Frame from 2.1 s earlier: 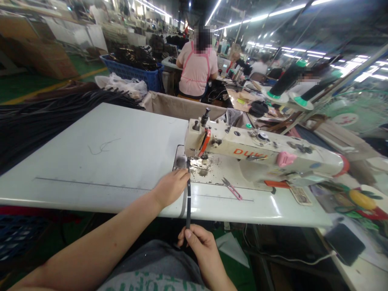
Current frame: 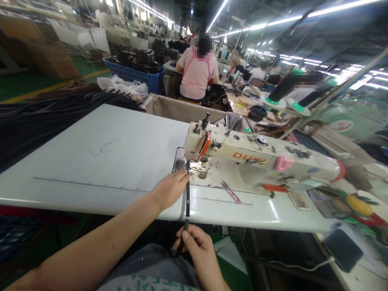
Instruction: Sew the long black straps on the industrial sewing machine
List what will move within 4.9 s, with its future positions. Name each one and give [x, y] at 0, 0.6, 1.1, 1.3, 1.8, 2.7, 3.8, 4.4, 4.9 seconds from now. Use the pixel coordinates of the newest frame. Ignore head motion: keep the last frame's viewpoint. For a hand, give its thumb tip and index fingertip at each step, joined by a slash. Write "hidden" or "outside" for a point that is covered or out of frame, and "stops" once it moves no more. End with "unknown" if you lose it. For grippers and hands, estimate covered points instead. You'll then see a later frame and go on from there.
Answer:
right hand: [183, 228]/[178, 236] [184, 230]/[178, 240] [184, 230]/[178, 242] [184, 230]/[177, 243] [182, 234]/[177, 246] [184, 227]/[179, 234] [185, 229]/[180, 240] [179, 240]/[177, 247] [183, 232]/[177, 240]

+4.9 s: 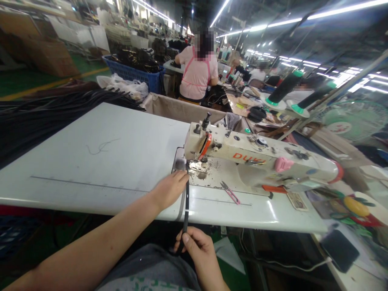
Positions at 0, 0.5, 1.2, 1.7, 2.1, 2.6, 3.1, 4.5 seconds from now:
long black strap: [187, 206] [186, 206] [187, 206] [188, 206] [188, 204] [188, 195] [188, 203] [188, 205]
right hand: [182, 233]/[176, 241] [183, 232]/[177, 242] [184, 233]/[177, 243] [181, 237]/[177, 248] [181, 230]/[180, 229] [183, 213]/[180, 214] [184, 217]/[177, 233] [182, 235]/[178, 236]

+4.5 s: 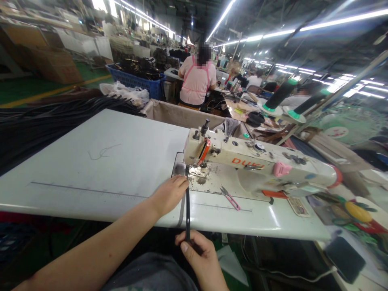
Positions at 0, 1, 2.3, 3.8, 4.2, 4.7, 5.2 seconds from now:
right hand: [181, 242]/[177, 243] [185, 241]/[178, 252] [179, 250]/[178, 255] [184, 241]/[178, 260] [181, 246]/[175, 260] [182, 234]/[177, 236] [183, 238]/[176, 249]

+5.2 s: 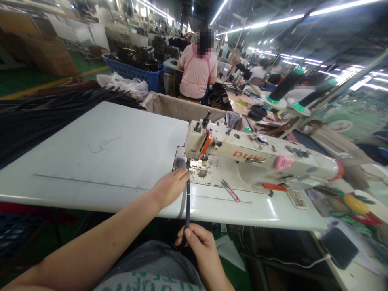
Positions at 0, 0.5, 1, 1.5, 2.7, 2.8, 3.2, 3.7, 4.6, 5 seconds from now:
right hand: [185, 228]/[178, 238] [184, 229]/[179, 240] [184, 230]/[179, 244] [181, 223]/[181, 227] [186, 223]/[180, 233] [185, 223]/[179, 235] [184, 226]/[179, 235] [179, 233]/[177, 239] [183, 230]/[177, 239] [184, 229]/[178, 240]

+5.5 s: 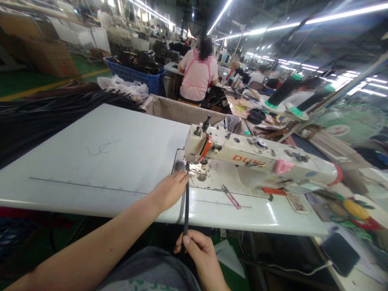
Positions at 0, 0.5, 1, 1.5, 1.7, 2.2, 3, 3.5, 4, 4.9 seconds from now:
long black strap: [187, 207] [188, 205] [187, 206] [187, 208] [187, 208] [187, 208] [188, 203] [188, 198] [187, 206] [187, 208]
right hand: [183, 235]/[177, 248] [181, 227]/[179, 231] [182, 228]/[179, 237] [182, 232]/[178, 243] [182, 232]/[178, 245] [182, 236]/[179, 250] [181, 224]/[180, 225] [185, 208]/[180, 211] [185, 222]/[178, 233] [179, 235]/[177, 236]

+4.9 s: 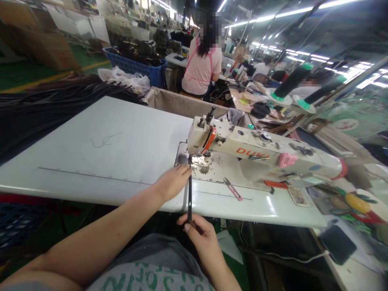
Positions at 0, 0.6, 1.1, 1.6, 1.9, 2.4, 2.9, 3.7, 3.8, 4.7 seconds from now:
long black strap: [190, 198] [192, 203] [191, 201] [190, 201] [191, 199] [188, 192] [186, 193] [187, 187] [189, 187] [190, 198]
pink thread snips: [233, 189] [233, 189] [233, 189] [233, 189] [233, 189] [233, 189] [241, 180] [249, 168] stops
right hand: [183, 222]/[181, 223] [189, 235]/[182, 249] [185, 229]/[180, 243] [184, 232]/[179, 246] [186, 228]/[181, 237] [227, 194]/[230, 187] [244, 183]/[240, 180] [185, 195]/[188, 191] [188, 193]/[187, 191] [185, 221]/[178, 237]

